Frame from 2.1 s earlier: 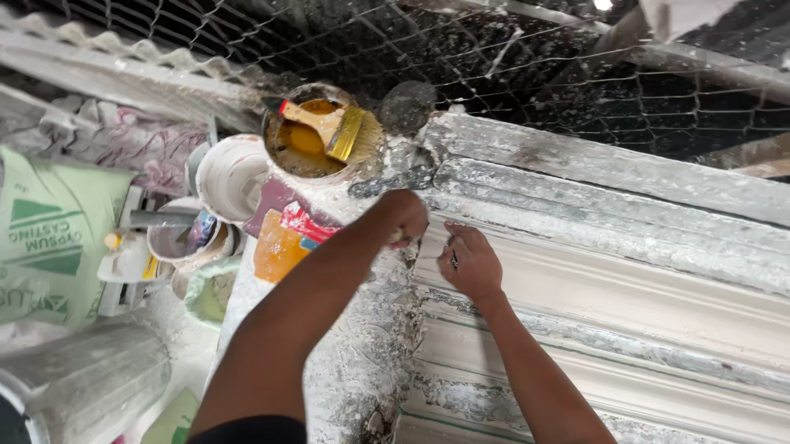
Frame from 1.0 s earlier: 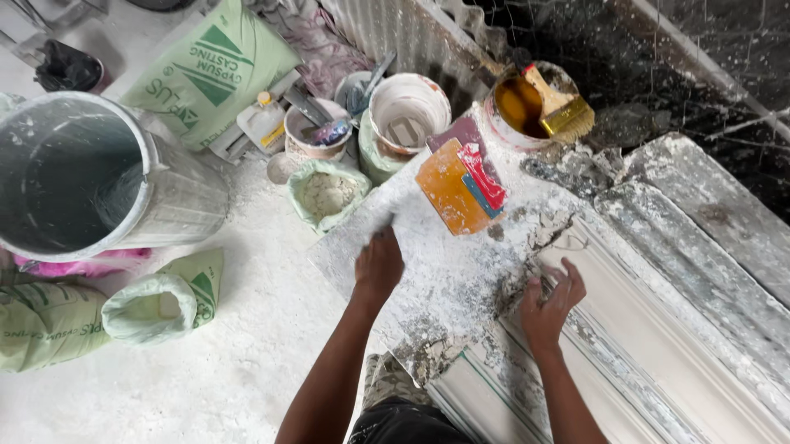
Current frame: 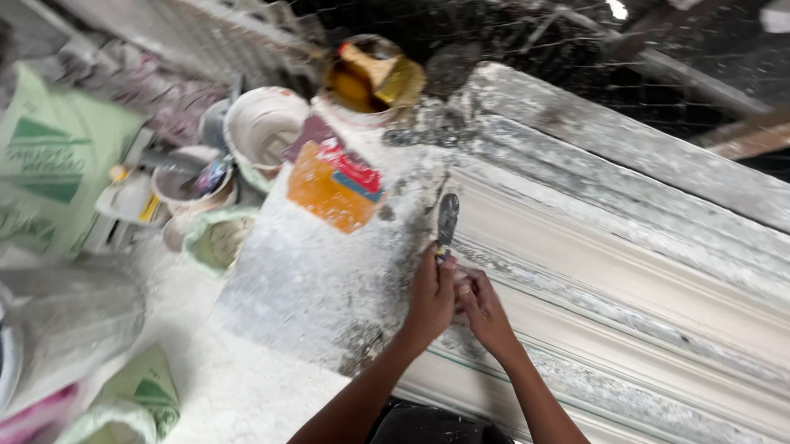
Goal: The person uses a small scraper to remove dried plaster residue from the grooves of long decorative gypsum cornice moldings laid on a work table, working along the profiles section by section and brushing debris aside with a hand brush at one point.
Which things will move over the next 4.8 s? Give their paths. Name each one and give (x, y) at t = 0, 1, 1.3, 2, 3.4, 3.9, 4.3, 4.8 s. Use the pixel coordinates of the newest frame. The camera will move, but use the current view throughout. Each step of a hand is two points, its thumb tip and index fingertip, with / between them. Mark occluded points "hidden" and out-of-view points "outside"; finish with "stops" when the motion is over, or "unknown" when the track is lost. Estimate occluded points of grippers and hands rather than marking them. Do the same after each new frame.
small metal scraper with purple handle: (446, 232) (455, 194) (498, 204) (525, 224) (700, 293) (702, 293) (723, 300) (773, 324)
left hand: (448, 263)/(442, 243) (441, 199)/(440, 191) (513, 223)/(508, 221) (499, 210)/(514, 212) (692, 286)/(704, 278) (686, 291)/(698, 282) (704, 279)/(718, 280) (751, 312)/(766, 310)
right hand: (462, 288)/(464, 279) (474, 207)/(460, 187) (507, 257)/(516, 215) (629, 331)/(654, 323) outside outside outside outside

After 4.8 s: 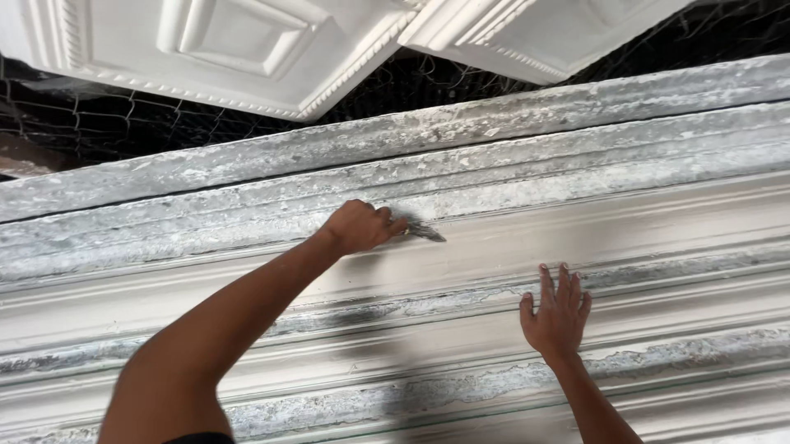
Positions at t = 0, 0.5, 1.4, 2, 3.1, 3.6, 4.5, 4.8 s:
small metal scraper with purple handle: (413, 228) (485, 218) (573, 207) (649, 202) outside outside outside (727, 317)
left hand: (382, 230)/(401, 218) (463, 223)/(481, 215) (539, 212)/(557, 200) (615, 206)/(634, 196) outside outside outside (760, 347)/(727, 330)
right hand: (530, 296)/(546, 267) (572, 281)/(582, 259) (773, 260)/(780, 236) (777, 261)/(785, 238) outside outside outside outside/(758, 230)

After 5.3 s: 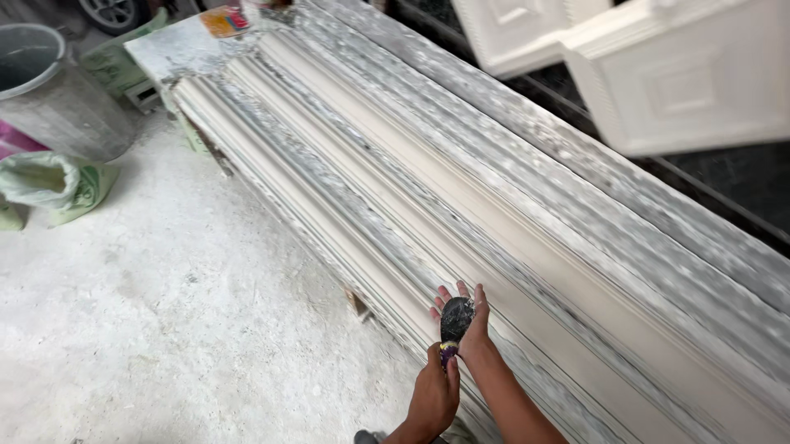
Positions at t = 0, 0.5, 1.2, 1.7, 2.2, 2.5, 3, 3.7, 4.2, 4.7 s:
small metal scraper with purple handle: (453, 331) (334, 236) (311, 108) (317, 128) (276, 88) (303, 132) (288, 90) (296, 100) (359, 152) (405, 190)
left hand: (455, 360)/(447, 346) (339, 255)/(337, 253) (327, 121)/(308, 115) (327, 140)/(308, 129) (293, 103)/(283, 100) (300, 141)/(302, 142) (269, 88)/(282, 88) (277, 98)/(289, 104) (336, 147)/(347, 154) (384, 185)/(394, 189)
right hand: (481, 286)/(459, 282) (408, 218)/(399, 227) (370, 160)/(390, 148) (368, 169)/(390, 154) (366, 169)/(388, 155) (365, 162)/(383, 148) (356, 221)/(363, 228) (319, 240)/(347, 245) (312, 233)/(341, 237) (406, 303)/(434, 306)

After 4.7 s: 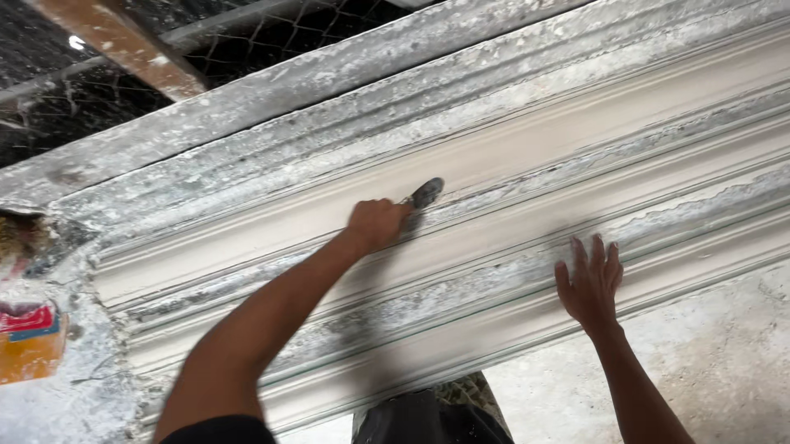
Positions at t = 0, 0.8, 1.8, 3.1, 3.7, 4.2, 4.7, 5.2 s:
small metal scraper with purple handle: (418, 199) (467, 183) (678, 106) outside outside outside outside outside
left hand: (400, 221)/(406, 211) (448, 206)/(454, 199) (660, 129)/(651, 129) outside outside outside outside outside
right hand: (560, 266)/(575, 239) (617, 261)/(629, 237) outside/(789, 177) outside outside outside outside outside

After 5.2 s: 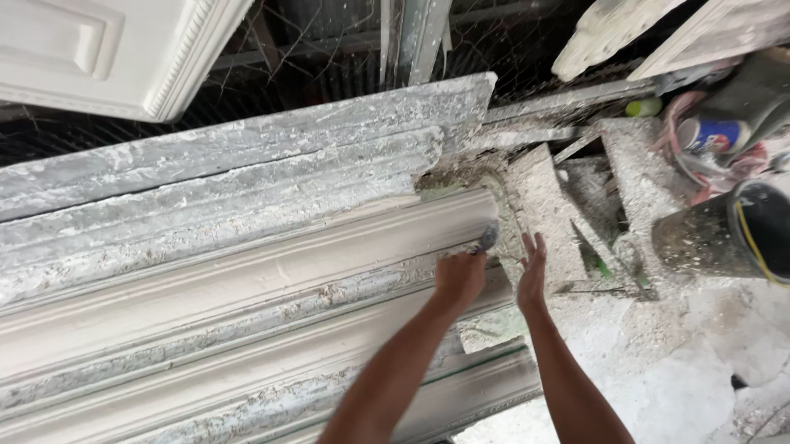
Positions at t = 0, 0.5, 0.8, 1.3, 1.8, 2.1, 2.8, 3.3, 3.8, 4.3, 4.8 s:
small metal scraper with purple handle: (484, 242) (442, 274) (450, 278) (450, 293) (308, 293) (341, 283) (307, 366) outside outside outside outside
left hand: (477, 266)/(479, 266) (449, 309)/(433, 283) (458, 319)/(442, 295) (447, 331)/(439, 309) (297, 311)/(307, 304) (326, 304)/(338, 300) (311, 390)/(300, 367) outside outside outside outside
right hand: (544, 247)/(539, 231) (528, 228)/(500, 212) (497, 207)/(478, 189) (501, 230)/(498, 212) (488, 238)/(506, 220) (488, 242)/(504, 224) (385, 296)/(375, 295) outside outside outside outside

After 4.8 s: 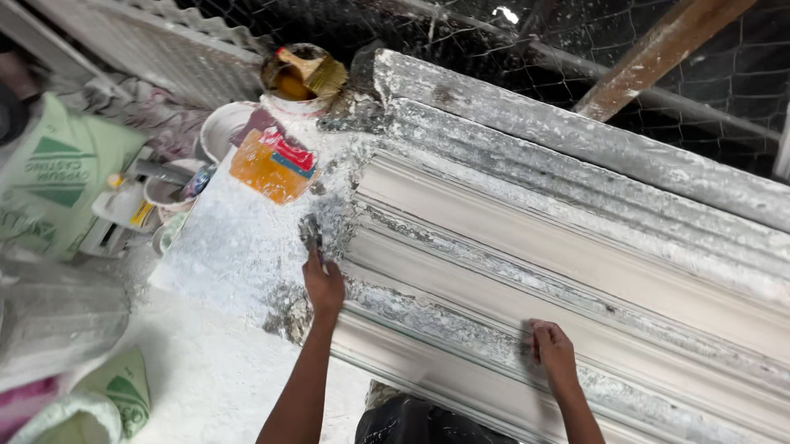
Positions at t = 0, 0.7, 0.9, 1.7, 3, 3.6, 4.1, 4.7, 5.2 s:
small metal scraper with purple handle: (312, 241) (349, 200) (421, 234) (480, 204) (454, 207) (523, 230) (575, 249) (653, 271) (676, 282)
left hand: (328, 264)/(311, 244) (361, 226)/(345, 204) (425, 240)/(421, 232) (463, 208)/(462, 207) (444, 205)/(441, 202) (515, 225)/(513, 218) (571, 247)/(569, 241) (644, 273)/(640, 266) (661, 276)/(657, 271)
right hand: (538, 324)/(529, 327) (529, 303)/(531, 298) (454, 275)/(463, 252) (489, 213)/(479, 204) (580, 331)/(596, 319) (574, 335)/(589, 318) (615, 347)/(632, 336) (608, 350)/(628, 329) (764, 394)/(787, 386)

